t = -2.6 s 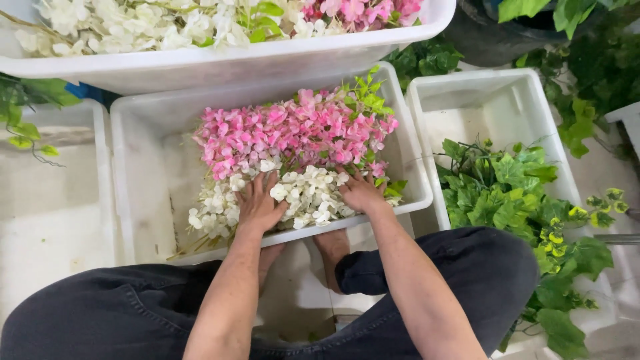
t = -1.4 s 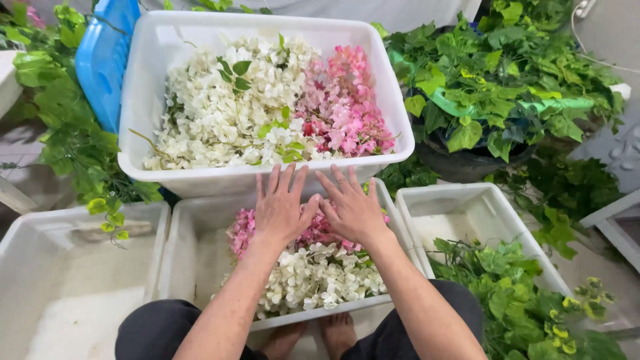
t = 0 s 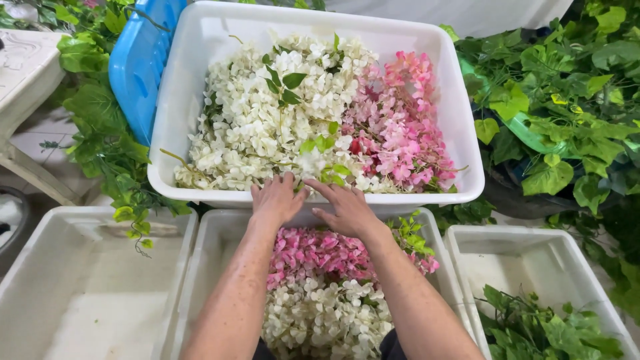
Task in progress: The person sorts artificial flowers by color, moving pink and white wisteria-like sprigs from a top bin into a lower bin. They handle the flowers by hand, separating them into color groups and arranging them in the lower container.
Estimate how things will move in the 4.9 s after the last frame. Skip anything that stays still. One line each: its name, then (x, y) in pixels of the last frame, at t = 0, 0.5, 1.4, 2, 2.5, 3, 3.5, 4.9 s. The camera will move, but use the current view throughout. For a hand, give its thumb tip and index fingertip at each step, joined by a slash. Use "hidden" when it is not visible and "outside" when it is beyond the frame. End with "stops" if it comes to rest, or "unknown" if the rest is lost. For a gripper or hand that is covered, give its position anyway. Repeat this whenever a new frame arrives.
white wisteria sprig with green leaves: hidden hidden (274, 143) (258, 140) (270, 137) (293, 144) (296, 144) (286, 155)
left hand: (304, 188)/(290, 183) (300, 189)/(289, 173) (344, 204)/(352, 178) (287, 169)/(272, 171) (304, 177)/(303, 171) (344, 242)/(334, 235) (313, 202)/(306, 185) (283, 181)/(267, 160)
right hand: (317, 209)/(310, 182) (335, 211)/(332, 190) (357, 183)/(364, 153) (395, 222)/(394, 215) (363, 263)/(359, 247) (337, 207)/(332, 197) (346, 201)/(345, 197) (348, 195)/(342, 191)

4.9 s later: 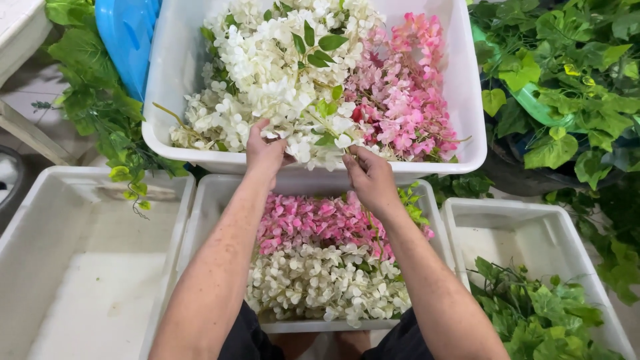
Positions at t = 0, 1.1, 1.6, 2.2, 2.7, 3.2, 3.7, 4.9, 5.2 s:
white wisteria sprig with green leaves: (285, 115) (282, 130) (330, 123) (341, 108) (354, 114) (371, 112) (363, 111) (356, 117) (363, 120)
left hand: (281, 143)/(265, 121) (262, 121)/(257, 98) (333, 136)/(317, 132) (298, 125)/(300, 110) (341, 159)/(342, 112) (316, 161)/(321, 136) (331, 150)/(330, 154) (329, 157)/(334, 161) (318, 191)/(317, 175)
right hand: (349, 158)/(343, 154) (325, 186)/(312, 182) (374, 148)/(368, 151) (393, 140)/(389, 146) (337, 158)/(352, 153) (370, 142)/(379, 144) (364, 146)/(376, 120) (375, 151)/(380, 147) (388, 147)/(395, 148)

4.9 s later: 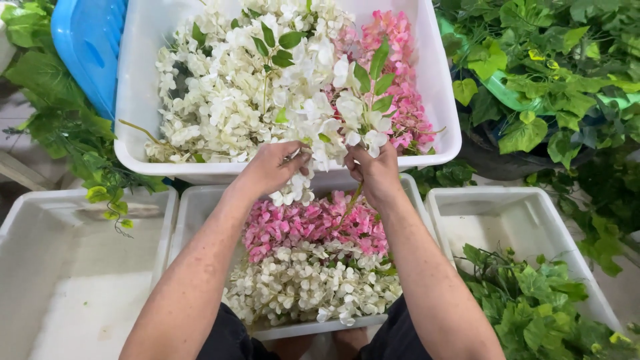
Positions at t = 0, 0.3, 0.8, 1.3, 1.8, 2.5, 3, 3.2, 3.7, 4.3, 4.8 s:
white wisteria sprig with green leaves: (328, 115) (336, 117) (360, 105) (320, 99) (328, 131) (328, 137) (331, 151) (328, 152) (326, 151) stops
left hand: (305, 157)/(310, 161) (297, 191)/(297, 175) (342, 154)/(335, 132) (307, 158)/(307, 137) (291, 138)/(299, 148) (283, 136)/(281, 137) (297, 155)/(293, 153) (285, 142)/(281, 144) (279, 138)/(276, 139) (275, 127)/(274, 128) (271, 125)/(276, 124)
right hand: (350, 147)/(354, 142) (362, 142)/(369, 142) (370, 151)/(364, 125) (305, 193)/(312, 135) (353, 150)/(371, 124) (353, 149)/(357, 133) (374, 134)/(382, 146) (379, 138)/(383, 134) (375, 142)/(380, 135) (356, 148)/(350, 144) (344, 163)/(345, 151)

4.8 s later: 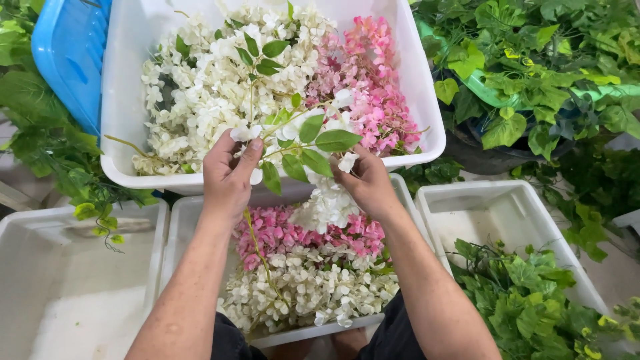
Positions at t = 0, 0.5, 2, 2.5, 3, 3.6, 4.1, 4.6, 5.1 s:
white wisteria sprig with green leaves: (312, 155) (318, 155) (313, 155) (323, 141) (327, 140) (321, 148) (325, 156) (337, 169) (349, 173)
left hand: (256, 137)/(261, 136) (255, 138)/(258, 139) (259, 142)/(261, 146) (273, 163)/(264, 145) (256, 149)/(254, 133) (286, 152)/(293, 148) (314, 161)/(307, 137) (317, 215)/(314, 164) (304, 219)/(312, 179)
right hand: (331, 170)/(331, 158) (352, 163)/(340, 159) (322, 181)/(324, 164) (353, 150)/(350, 153) (352, 148)/(341, 154) (308, 175)/(300, 171) (317, 182)/(313, 181) (345, 148)/(341, 148) (370, 149)/(365, 153)

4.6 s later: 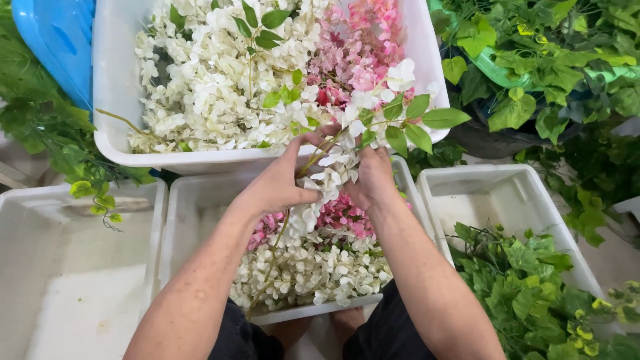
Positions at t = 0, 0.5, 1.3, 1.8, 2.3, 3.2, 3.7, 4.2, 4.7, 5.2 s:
white wisteria sprig with green leaves: (345, 150) (357, 155) (343, 144) (339, 149) (327, 147) (324, 163) (327, 183) (336, 202) (332, 243) (335, 253)
left hand: (323, 198)/(321, 144) (309, 202)/(318, 161) (289, 179)/(288, 191) (291, 183)/(288, 195) (278, 170)/(276, 181) (278, 185)/(278, 199) (288, 194)/(275, 196) (284, 216)/(282, 203) (292, 256)/(288, 235) (332, 261)/(309, 239)
right hand: (355, 128)/(349, 128) (380, 130)/(374, 134) (372, 119)/(380, 125) (371, 137)/(387, 89) (348, 148)/(371, 100) (357, 156)/(328, 119) (368, 189)/(362, 162) (379, 210)/(371, 187) (368, 247)/(367, 216) (351, 260)/(372, 233)

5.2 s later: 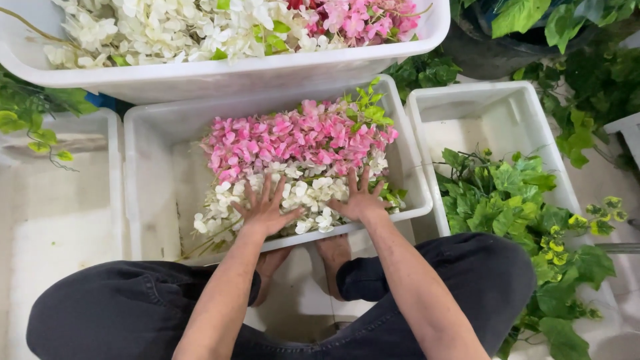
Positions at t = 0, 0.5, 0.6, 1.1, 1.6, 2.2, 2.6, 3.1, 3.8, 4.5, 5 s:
white wisteria sprig with green leaves: (310, 193) (305, 192) (305, 192) (306, 192) (287, 209) stops
left hand: (305, 202)/(281, 178) (303, 209)/(281, 180) (303, 209)/(281, 180) (299, 206)/(281, 179) (293, 207)/(277, 180) (293, 162)/(294, 107) (252, 65)/(235, 2) (221, 62)/(208, 28) (223, 70)/(221, 51) (215, 43)/(218, 37) (218, 37)/(215, 36)
right hand: (328, 201)/(352, 171) (320, 207)/(347, 175) (318, 207)/(345, 177) (321, 205)/(346, 178) (316, 196)/(345, 175) (310, 152)/(319, 104) (280, 72)/(293, 17) (227, 74)/(232, 37) (254, 62)/(253, 46) (254, 73)/(262, 37) (248, 93)/(240, 49)

